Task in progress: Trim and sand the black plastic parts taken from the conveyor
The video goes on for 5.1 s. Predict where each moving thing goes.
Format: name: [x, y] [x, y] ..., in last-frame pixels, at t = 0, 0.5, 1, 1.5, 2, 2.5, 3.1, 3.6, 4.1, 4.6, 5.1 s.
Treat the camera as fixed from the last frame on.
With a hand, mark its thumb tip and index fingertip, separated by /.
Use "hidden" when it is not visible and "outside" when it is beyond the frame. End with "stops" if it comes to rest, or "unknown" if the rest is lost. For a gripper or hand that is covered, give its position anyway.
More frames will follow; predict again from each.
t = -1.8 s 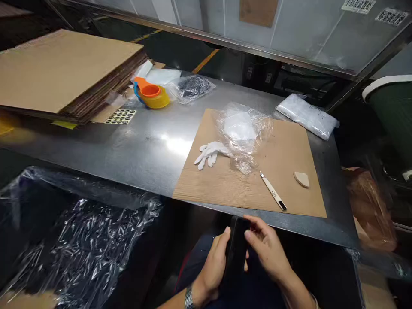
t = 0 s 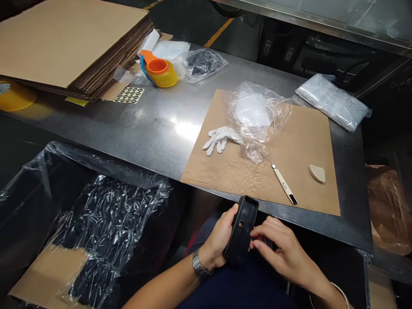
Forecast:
black plastic housing: [241, 230] [245, 227] [253, 184] [253, 179] [252, 182] [252, 182] [252, 182] [251, 181] [242, 215] [244, 215] [249, 209]
small clear plastic bag: hidden hidden hidden [255, 134] [263, 140] [255, 158] [242, 168] [237, 170] [241, 177] [246, 185] [243, 181]
left hand: [239, 203]/[250, 224] [243, 203]/[249, 220] [254, 170]/[249, 162] [246, 163]/[242, 150] [264, 130]/[262, 143] [252, 152]/[251, 153] [237, 171]/[234, 163] [219, 170]/[225, 166] [226, 180]/[231, 176] [227, 191]/[234, 189] [235, 206]/[241, 198]
right hand: [259, 240]/[252, 240] [254, 236]/[251, 236] [265, 133]/[264, 133] [258, 123]/[258, 124] [280, 135]/[264, 148] [261, 161]/[265, 167] [252, 172]/[254, 177] [255, 183]/[259, 188] [248, 218]/[249, 223] [251, 216]/[254, 226] [255, 210]/[253, 216]

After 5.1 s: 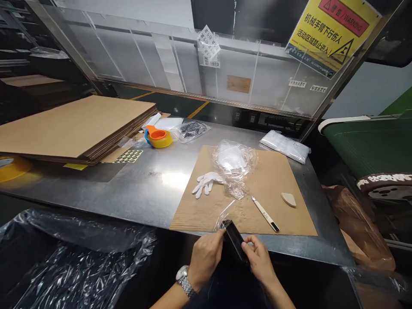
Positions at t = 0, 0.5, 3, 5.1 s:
black plastic housing: hidden hidden outside [243, 238]
left hand: [223, 240]/[228, 232] [216, 224]/[219, 226] unknown
right hand: [241, 241]/[241, 250] [241, 246]/[237, 242] unknown

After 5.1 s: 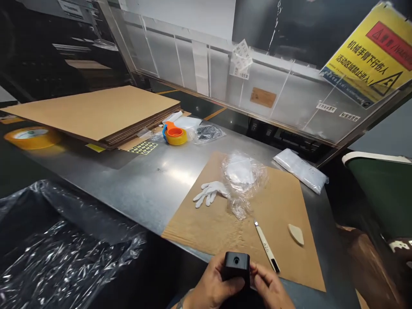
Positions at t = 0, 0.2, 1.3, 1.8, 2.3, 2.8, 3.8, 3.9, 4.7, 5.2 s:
black plastic housing: [236, 270] [225, 279] [223, 297] [222, 307] outside [218, 296] [223, 299] outside outside outside
beige wedge-shaped sanding block: [296, 233] [293, 240] outside [238, 304] [231, 292] outside [281, 246] [286, 239] stops
left hand: [244, 284]/[251, 265] [227, 294]/[232, 277] unknown
right hand: [258, 267]/[248, 261] [288, 229]/[287, 223] outside/[253, 291] outside/[243, 294] [236, 308]/[236, 277] outside/[210, 306] [274, 246]/[274, 236] [249, 293]/[243, 283] outside [240, 296]/[239, 292]

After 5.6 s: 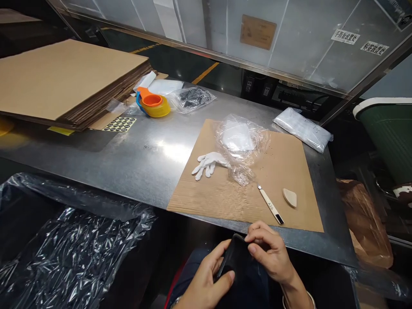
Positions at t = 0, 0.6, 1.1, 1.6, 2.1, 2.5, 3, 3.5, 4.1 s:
black plastic housing: [234, 262] [211, 238] [199, 233] [196, 234] [194, 234] [193, 233] [190, 236] [176, 241] [160, 249]
cream utility knife: [270, 204] [267, 200] [234, 277] [214, 290] [213, 288] [213, 288] [211, 287] [222, 276] [207, 284]
left hand: [236, 271]/[238, 240] [206, 213]/[223, 213] [183, 211]/[196, 195] [179, 213]/[190, 194] [176, 214]/[188, 194] [173, 218]/[184, 196] [165, 225]/[177, 199] [143, 242]/[154, 210] [120, 265]/[128, 226]
right hand: [249, 248]/[248, 248] [268, 201]/[269, 203] [231, 278]/[230, 288] [209, 284]/outside [206, 282]/outside [205, 282]/outside [203, 282]/outside [215, 280]/[213, 288] [216, 283]/[211, 269]

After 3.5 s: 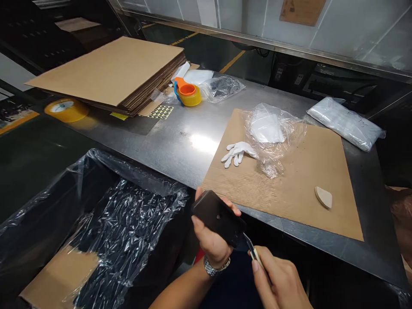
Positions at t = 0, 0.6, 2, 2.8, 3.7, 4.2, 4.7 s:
black plastic housing: [219, 219] [209, 223] [228, 221] [230, 221] [237, 221] [240, 216] [251, 221]
cream utility knife: [259, 260] [244, 263] [262, 257] [263, 257] [263, 252] [281, 273] [295, 191]
left hand: [193, 214]/[200, 187] [180, 229]/[184, 198] [213, 199]/[223, 185] [215, 200]/[224, 185] [227, 198]/[233, 186] [230, 193]/[238, 183] [249, 199]/[265, 209]
right hand: [253, 263]/[249, 269] [252, 265]/[246, 251] [266, 264]/[260, 244] [269, 261]/[262, 244] [267, 255]/[264, 256] [267, 238]/[260, 262] [291, 196]/[287, 188]

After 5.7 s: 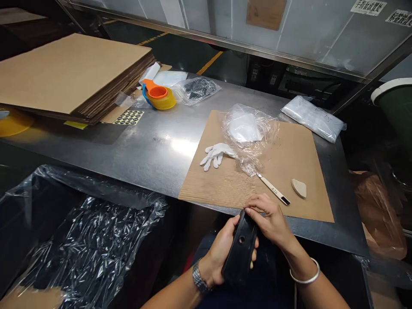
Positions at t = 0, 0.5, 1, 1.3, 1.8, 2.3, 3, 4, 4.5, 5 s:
black plastic housing: [241, 247] [239, 240] [248, 240] [254, 241] [258, 245] [264, 242] [248, 231] [261, 244] [260, 246] [260, 249]
left hand: [241, 216]/[257, 241] [234, 213]/[243, 208] [246, 221]/[254, 215] [257, 244]/[250, 211] [255, 257]/[261, 241] [249, 252]/[257, 256] [238, 237]/[245, 236] [252, 264]/[261, 245] [251, 265]/[262, 249] [253, 264]/[260, 250]
right hand: [249, 206]/[244, 209] [244, 238]/[241, 229] [252, 228]/[253, 206] [272, 207]/[257, 205] [280, 205]/[265, 215] [271, 203]/[270, 217] [262, 210]/[263, 196] [268, 216]/[268, 214] [268, 220]/[268, 215] unknown

